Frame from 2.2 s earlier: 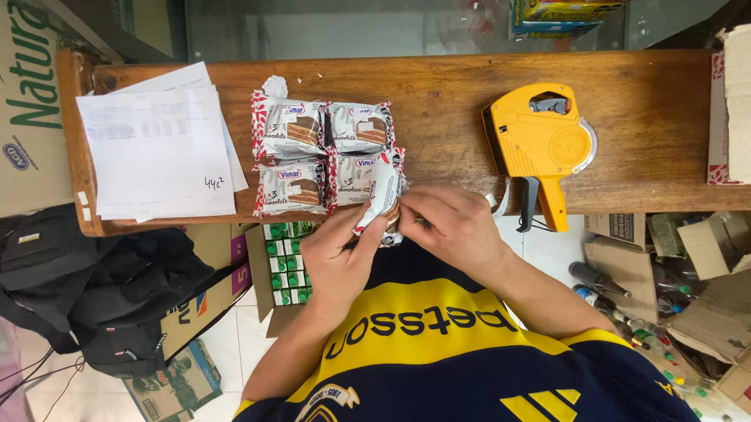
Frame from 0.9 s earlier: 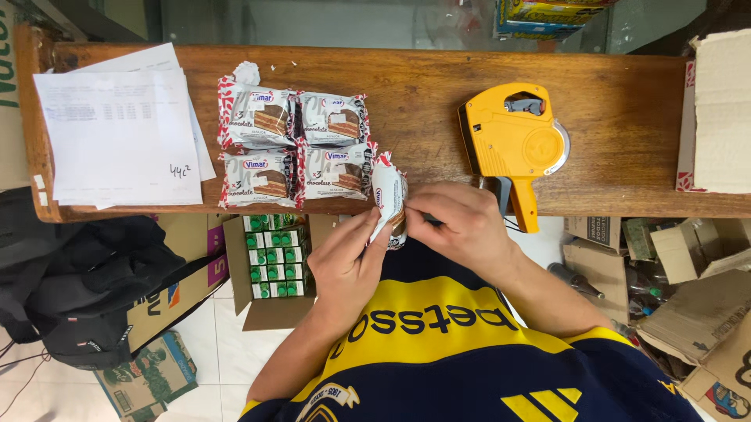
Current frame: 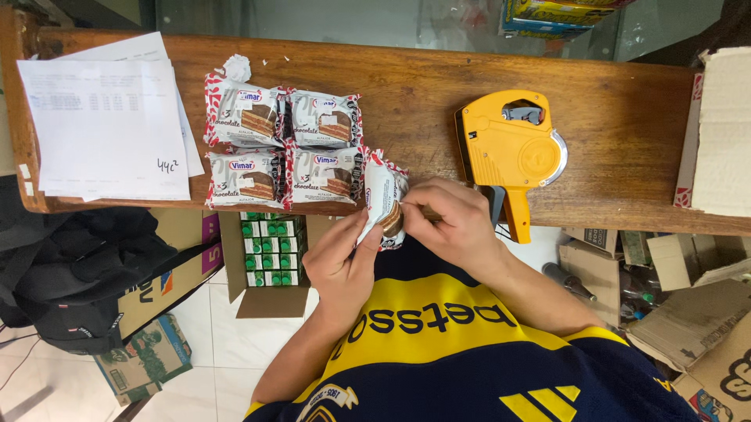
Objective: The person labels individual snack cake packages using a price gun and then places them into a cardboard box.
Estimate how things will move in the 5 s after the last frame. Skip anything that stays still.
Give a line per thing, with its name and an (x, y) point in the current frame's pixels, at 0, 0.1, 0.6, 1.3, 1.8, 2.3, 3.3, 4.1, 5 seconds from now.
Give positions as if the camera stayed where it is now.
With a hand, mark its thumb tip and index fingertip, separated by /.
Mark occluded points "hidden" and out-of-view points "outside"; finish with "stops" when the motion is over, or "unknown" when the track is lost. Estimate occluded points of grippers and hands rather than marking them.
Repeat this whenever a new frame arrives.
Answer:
red-trimmed snack cake package: (384, 199) (388, 202) (390, 212) (298, 225) (221, 180) (209, 159) (413, 236) (457, 265) (449, 261)
small white sticker scrap: hidden hidden (432, 189) (254, 62) (208, 75) hidden hidden hidden hidden
left hand: (376, 224)/(372, 211) (376, 226)/(372, 212) (369, 229)/(369, 224) (259, 234)/(266, 230) (184, 182)/(194, 178) (173, 162)/(190, 152) (422, 261)/(396, 249) (465, 288)/(442, 278) (457, 286)/(439, 277)
right hand: (401, 199)/(401, 206) (406, 195)/(404, 205) (438, 187)/(437, 199) (260, 52)/(273, 54) (225, 86)/(241, 80) (243, 50)/(237, 50) (433, 247)/(437, 245) (481, 258)/(482, 266) (470, 265)/(475, 271)

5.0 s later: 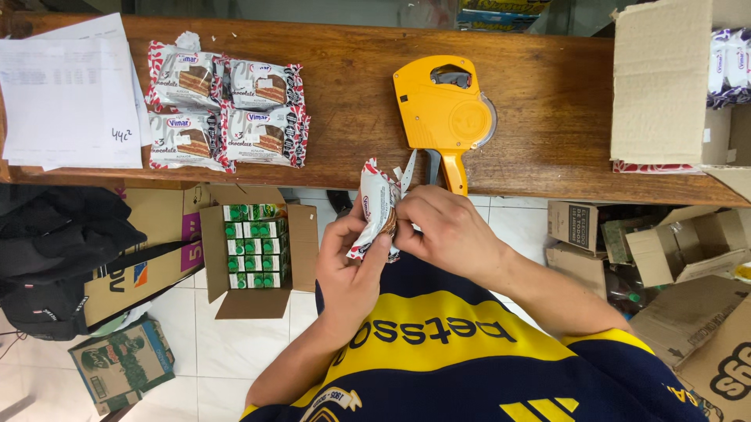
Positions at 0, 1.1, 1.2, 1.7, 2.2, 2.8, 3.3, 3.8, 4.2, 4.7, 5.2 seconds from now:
yellow price gun: (444, 108) (444, 108) (444, 108) (444, 108) (444, 108) (444, 108) (444, 108) (444, 108) (444, 108) (490, 135) (502, 184)
red-trimmed snack cake package: (377, 211) (372, 225) (371, 226) (361, 225) (278, 201) (134, 158) (139, 134) (228, 144) (329, 164) (409, 148) (414, 163)
small white sticker scrap: hidden hidden hidden (392, 224) (316, 94) (178, 55) hidden hidden hidden hidden hidden
left hand: (384, 236)/(369, 229) (378, 252)/(360, 250) (374, 253)/(355, 250) (356, 248)/(336, 242) (273, 221)/(256, 215) (120, 176)/(117, 177) (125, 151)/(117, 144) (229, 164)/(206, 140) (334, 179)/(302, 156) (398, 138)/(403, 135) (403, 156)/(411, 140)
right hand: (396, 215)/(401, 221) (397, 219)/(399, 234) (398, 218)/(399, 233) (398, 212)/(393, 224) (318, 91)/(330, 96) (195, 59)/(200, 53) (223, 30)/(200, 28) (455, 129)/(478, 139) (435, 183)/(505, 134) (483, 201)/(498, 180) (474, 225)/(477, 221)

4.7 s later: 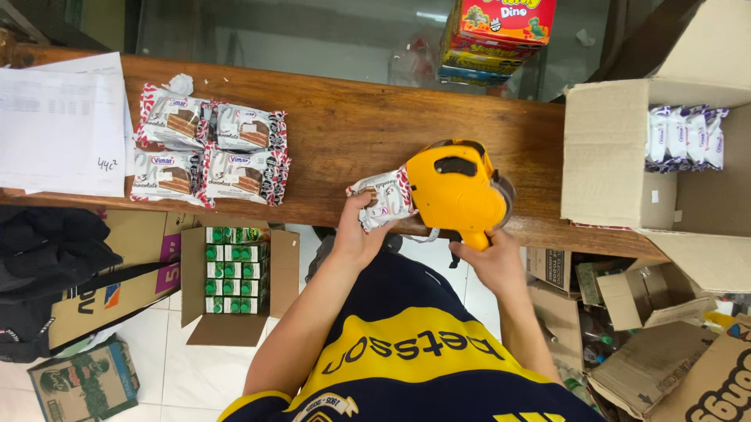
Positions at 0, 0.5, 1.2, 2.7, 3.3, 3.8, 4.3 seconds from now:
yellow price gun: (458, 191) (467, 237) (432, 250) (471, 181) (459, 173) stops
red-trimmed snack cake package: (384, 198) (386, 213) (372, 193) (256, 129) (261, 139) (253, 134) (240, 130)
left hand: (373, 189)/(379, 185) (375, 207)/(385, 191) (358, 190)/(367, 194) (246, 113)/(260, 95) (237, 124)/(253, 127) (202, 129)/(221, 104) (184, 119)/(201, 89)
right hand: (451, 251)/(466, 231) (442, 273)/(445, 269) (417, 283)/(429, 282) (471, 224)/(479, 200) (447, 209)/(508, 165) (248, 148)/(249, 116) (229, 134)/(239, 101)

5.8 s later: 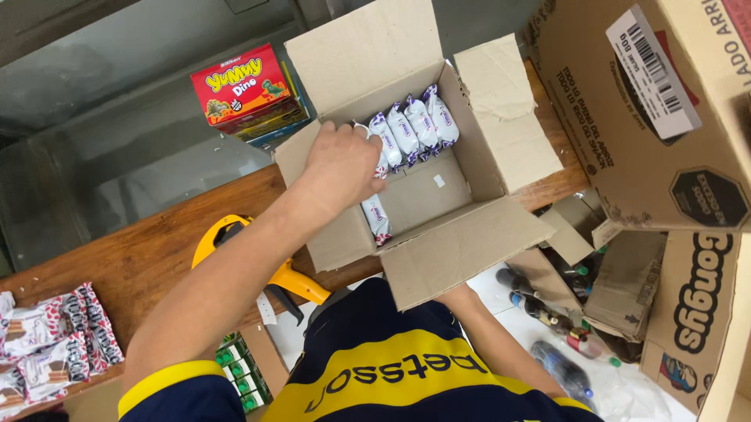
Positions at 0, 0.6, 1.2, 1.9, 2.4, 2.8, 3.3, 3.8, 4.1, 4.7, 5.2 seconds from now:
yellow price gun: (246, 258) (246, 258) (246, 258) (246, 258) (246, 258) (246, 258) (246, 258) (246, 258) (259, 268) (207, 356) (238, 345)
red-trimmed snack cake package: (373, 155) (382, 148) (292, 273) (218, 340) (200, 355) (190, 352) (215, 322) (180, 314) (168, 319) (186, 296) (181, 306)
left hand: (379, 182)/(372, 147) (382, 160)/(384, 100) (247, 260)/(283, 286) (157, 405)/(113, 374) (183, 374)/(189, 339) (175, 371)/(162, 384) (192, 341)/(192, 316) (181, 336)/(165, 321) (175, 336)/(160, 316) (179, 320)/(168, 300) (162, 329)/(163, 301)
right hand: (419, 266)/(419, 266) (404, 283)/(400, 283) (327, 327)/(327, 305) (219, 374)/(228, 333) (187, 384)/(181, 384) (199, 369)/(203, 306) (213, 336)/(209, 295) (283, 290)/(323, 235) (285, 309)/(298, 286) (222, 384)/(226, 385) (266, 374)/(265, 361)

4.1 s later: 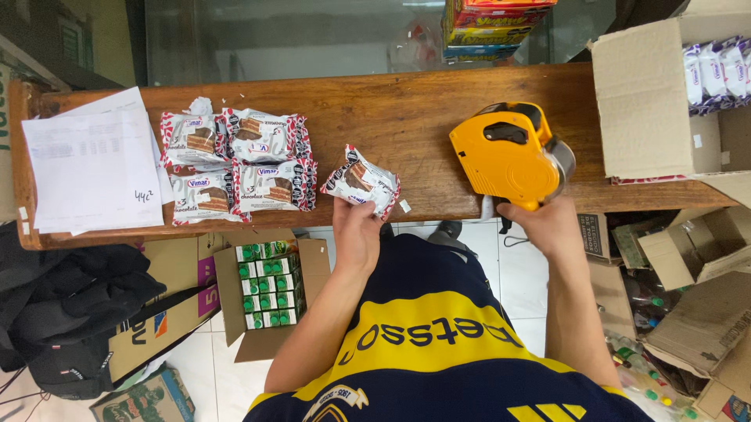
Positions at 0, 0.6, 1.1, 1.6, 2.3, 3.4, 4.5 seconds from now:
yellow price gun: (512, 156) (473, 216) (436, 231) (421, 227) (487, 213) (539, 207) (546, 193)
red-trimmed snack cake package: (363, 183) (384, 168) (383, 174) (381, 172) (375, 176) (353, 170) (353, 170)
purple-trimmed snack cake package: hidden hidden hidden hidden hidden (618, 79) (560, 83)
left hand: (377, 200)/(354, 177) (381, 186)/(362, 166) (370, 188)/(365, 163) (365, 186)/(362, 164) (363, 165)/(329, 142) (615, 93)/(619, 106) (545, 89)/(546, 54)
right hand: (498, 211)/(514, 194) (440, 256)/(447, 258) (438, 272)/(438, 259) (422, 272)/(435, 267) (466, 267)/(470, 251) (548, 248)/(538, 243) (550, 246)/(535, 240)

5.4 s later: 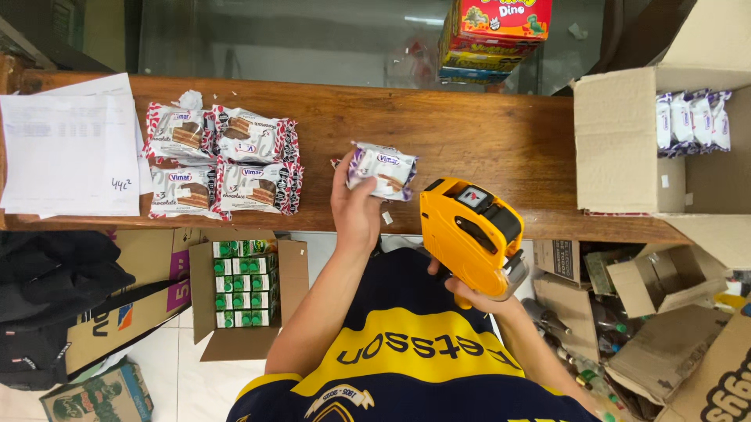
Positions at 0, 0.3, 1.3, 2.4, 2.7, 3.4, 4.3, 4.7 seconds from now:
yellow price gun: (472, 237) (451, 240) (469, 228) (495, 224) (494, 226) (506, 236) stops
purple-trimmed snack cake package: (383, 171) (389, 166) (397, 160) (429, 163) (435, 161) (538, 145) (538, 145) hidden
red-trimmed snack cake package: (653, 174) (653, 174) (653, 174) (653, 174) (653, 174) (655, 187) (746, 133) (541, 121)
left hand: (378, 181)/(350, 152) (376, 174)/(360, 157) (400, 185)/(374, 150) (423, 168)/(408, 146) (421, 162)/(407, 142) (648, 168)/(660, 177) (738, 140)/(739, 119) (516, 124)/(509, 105)
right hand: (427, 276)/(432, 279) (425, 272)/(424, 276) (432, 258)/(434, 270) (465, 272)/(470, 261) (477, 283)/(481, 264) (522, 262)/(514, 256) (543, 260)/(539, 254) (529, 279)/(531, 265)

